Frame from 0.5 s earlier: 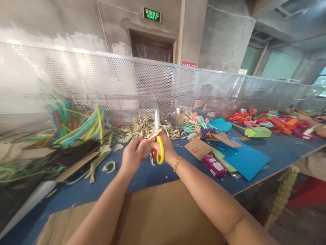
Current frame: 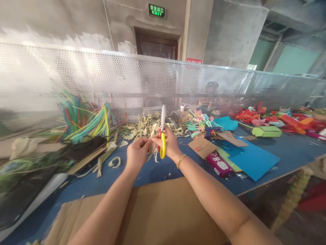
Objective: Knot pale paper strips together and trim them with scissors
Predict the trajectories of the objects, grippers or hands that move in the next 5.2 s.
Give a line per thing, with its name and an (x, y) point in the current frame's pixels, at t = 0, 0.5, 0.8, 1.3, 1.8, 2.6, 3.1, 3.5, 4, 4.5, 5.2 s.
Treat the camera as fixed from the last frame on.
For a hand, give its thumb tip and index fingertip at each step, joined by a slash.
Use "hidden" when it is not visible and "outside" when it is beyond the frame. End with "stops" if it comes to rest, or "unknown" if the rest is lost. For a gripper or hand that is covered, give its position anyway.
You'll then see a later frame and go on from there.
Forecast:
yellow and red handled scissors: (162, 134) (171, 130) (163, 133) (170, 131) (172, 130) (172, 144) (170, 135) (160, 137) (161, 143) (159, 147) (177, 147)
pale paper strip: (152, 137) (141, 136) (155, 134) (157, 140) (150, 133) (149, 134) (138, 134) (144, 139) (132, 136) (139, 137) (149, 141)
left hand: (152, 141)/(150, 144) (143, 138)/(141, 142) (156, 143)/(151, 144) (160, 149)/(156, 150) (149, 139)/(146, 145) (149, 139)/(147, 145) (145, 140)/(140, 141) (150, 140)/(147, 139) (133, 137)/(132, 137) (143, 137)/(141, 137) (149, 140)/(150, 140)
right hand: (155, 139)/(159, 132) (162, 132)/(166, 127) (154, 139)/(159, 131) (162, 134)/(164, 130) (164, 132)/(167, 128) (161, 149)/(161, 144) (161, 140)/(164, 137) (151, 143)/(156, 135) (155, 149)/(157, 141) (151, 152)/(154, 146) (177, 147)/(179, 145)

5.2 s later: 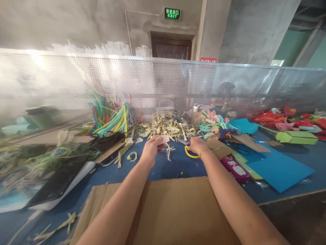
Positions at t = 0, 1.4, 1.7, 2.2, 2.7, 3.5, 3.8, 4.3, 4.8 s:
right hand: (190, 148)/(192, 145) (172, 139)/(170, 137) (173, 140)/(170, 140) (171, 140)/(171, 141) (172, 138)/(172, 137) (172, 139)/(172, 140) (172, 137)/(172, 137) (172, 139)/(170, 140) (172, 138)/(170, 136)

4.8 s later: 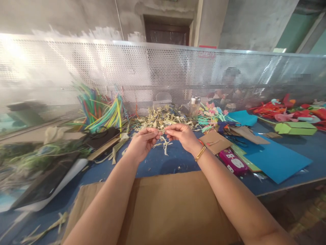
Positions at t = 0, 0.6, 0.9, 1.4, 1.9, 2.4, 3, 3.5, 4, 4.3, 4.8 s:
pale paper strip: (161, 132) (162, 134) (164, 135) (162, 142) (162, 138) (169, 136) (175, 134) (169, 142) (170, 136) (170, 136) (170, 139)
knotted pale paper strips: (165, 144) (165, 144) (165, 144) (165, 144) (165, 142) (164, 136) (167, 135) (161, 138) (159, 134) stops
left hand: (159, 134)/(156, 132) (160, 135)/(159, 135) (161, 136)/(160, 137) (155, 142)/(155, 141) (163, 140)/(161, 140) (163, 139)/(162, 137) (171, 144)/(169, 148) (167, 139)/(166, 142) (164, 135)/(164, 135) stops
right hand: (167, 132)/(166, 130) (165, 136)/(164, 133) (165, 135)/(168, 139) (169, 142)/(170, 143) (166, 137)/(168, 139) (171, 131)/(172, 133) (175, 127)/(176, 130) (167, 135)/(168, 137) (168, 132)/(169, 133) (166, 133)/(168, 135) (167, 133)/(167, 136)

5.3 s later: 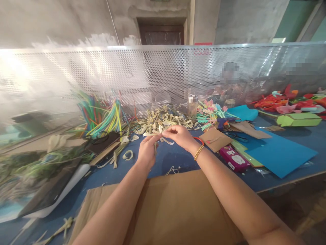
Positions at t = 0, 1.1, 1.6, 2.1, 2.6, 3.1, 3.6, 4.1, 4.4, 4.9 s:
pale paper strip: (168, 141) (174, 143) (174, 147) (174, 144) (172, 145) hidden hidden hidden (165, 139) (166, 150)
knotted pale paper strips: (156, 136) (161, 138) (161, 141) (163, 143) (159, 143) (149, 142) (150, 142) (151, 141) (153, 141) (158, 145)
thin blue string: hidden hidden hidden hidden hidden hidden hidden hidden (169, 101) (165, 140)
left hand: (162, 135)/(160, 137) (171, 139)/(170, 140) (168, 137)/(165, 142) (170, 139)/(167, 142) (167, 139)/(164, 141) (151, 134)/(148, 136) (152, 134)/(149, 137) (153, 134)/(151, 138) (158, 135)/(156, 139) (165, 146)/(165, 148)
right hand: (164, 134)/(164, 136) (169, 134)/(171, 137) (169, 137)/(172, 139) (171, 136)/(173, 138) (168, 135)/(170, 138) (183, 123)/(182, 125) (182, 118)/(182, 120) (178, 113)/(178, 114) (173, 93)/(173, 97) (162, 131)/(165, 134)

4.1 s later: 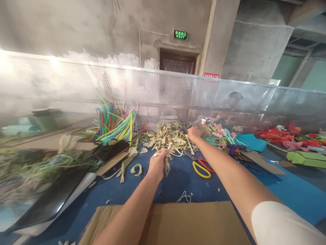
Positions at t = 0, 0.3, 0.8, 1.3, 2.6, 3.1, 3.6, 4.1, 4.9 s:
pale paper strip: hidden (182, 159) (185, 172) (175, 167) (187, 161) (185, 171) (181, 170) (179, 169) (176, 168)
knotted pale paper strips: (166, 158) (170, 159) (176, 164) (170, 160) (174, 156) (173, 161) (170, 159) stops
thin blue string: hidden (185, 121) (184, 160) (187, 130) (186, 146) (189, 146) (187, 152) (180, 160) (185, 146)
left hand: (169, 150)/(165, 154) (176, 153)/(172, 157) (184, 166)/(183, 168) (174, 164)/(172, 165) (182, 156)/(182, 157) (184, 162)/(182, 166) (181, 161)/(177, 166) (178, 160)/(176, 164) (177, 161)/(174, 164)
right hand: (190, 132)/(189, 133) (190, 114)/(189, 117) (183, 151)/(184, 154) (203, 109)/(204, 113) (194, 135)/(196, 142) (200, 126)/(203, 132) (201, 126)/(202, 127) unknown

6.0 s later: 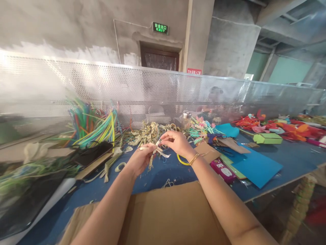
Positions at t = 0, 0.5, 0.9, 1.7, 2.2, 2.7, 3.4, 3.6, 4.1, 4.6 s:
pale paper strip: (164, 154) (164, 152) (163, 158) (163, 161) (160, 154) (163, 151) hidden hidden hidden hidden
knotted pale paper strips: (151, 151) (150, 150) (151, 152) (154, 153) (151, 150) (151, 149) (150, 148) (152, 148) (152, 149) (160, 152)
thin blue string: (158, 146) (158, 148) (160, 152) (162, 154) (158, 150) (159, 149) (155, 150) (159, 151) (158, 152) (164, 157)
left hand: (157, 147)/(154, 149) (157, 146)/(155, 148) (160, 151)/(158, 153) (162, 153)/(160, 155) (158, 149)/(156, 151) (159, 147)/(157, 149) (155, 144)/(153, 146) (157, 145)/(156, 146) (157, 145)/(156, 146) (153, 157)/(165, 152)
right hand: (161, 143)/(161, 141) (164, 145)/(162, 144) (162, 145)/(162, 146) (161, 148)/(161, 150) (160, 149)/(161, 151) (160, 147)/(161, 149) (155, 147)/(156, 147) (157, 147)/(160, 148) (156, 148)/(159, 150) (164, 152)/(165, 153)

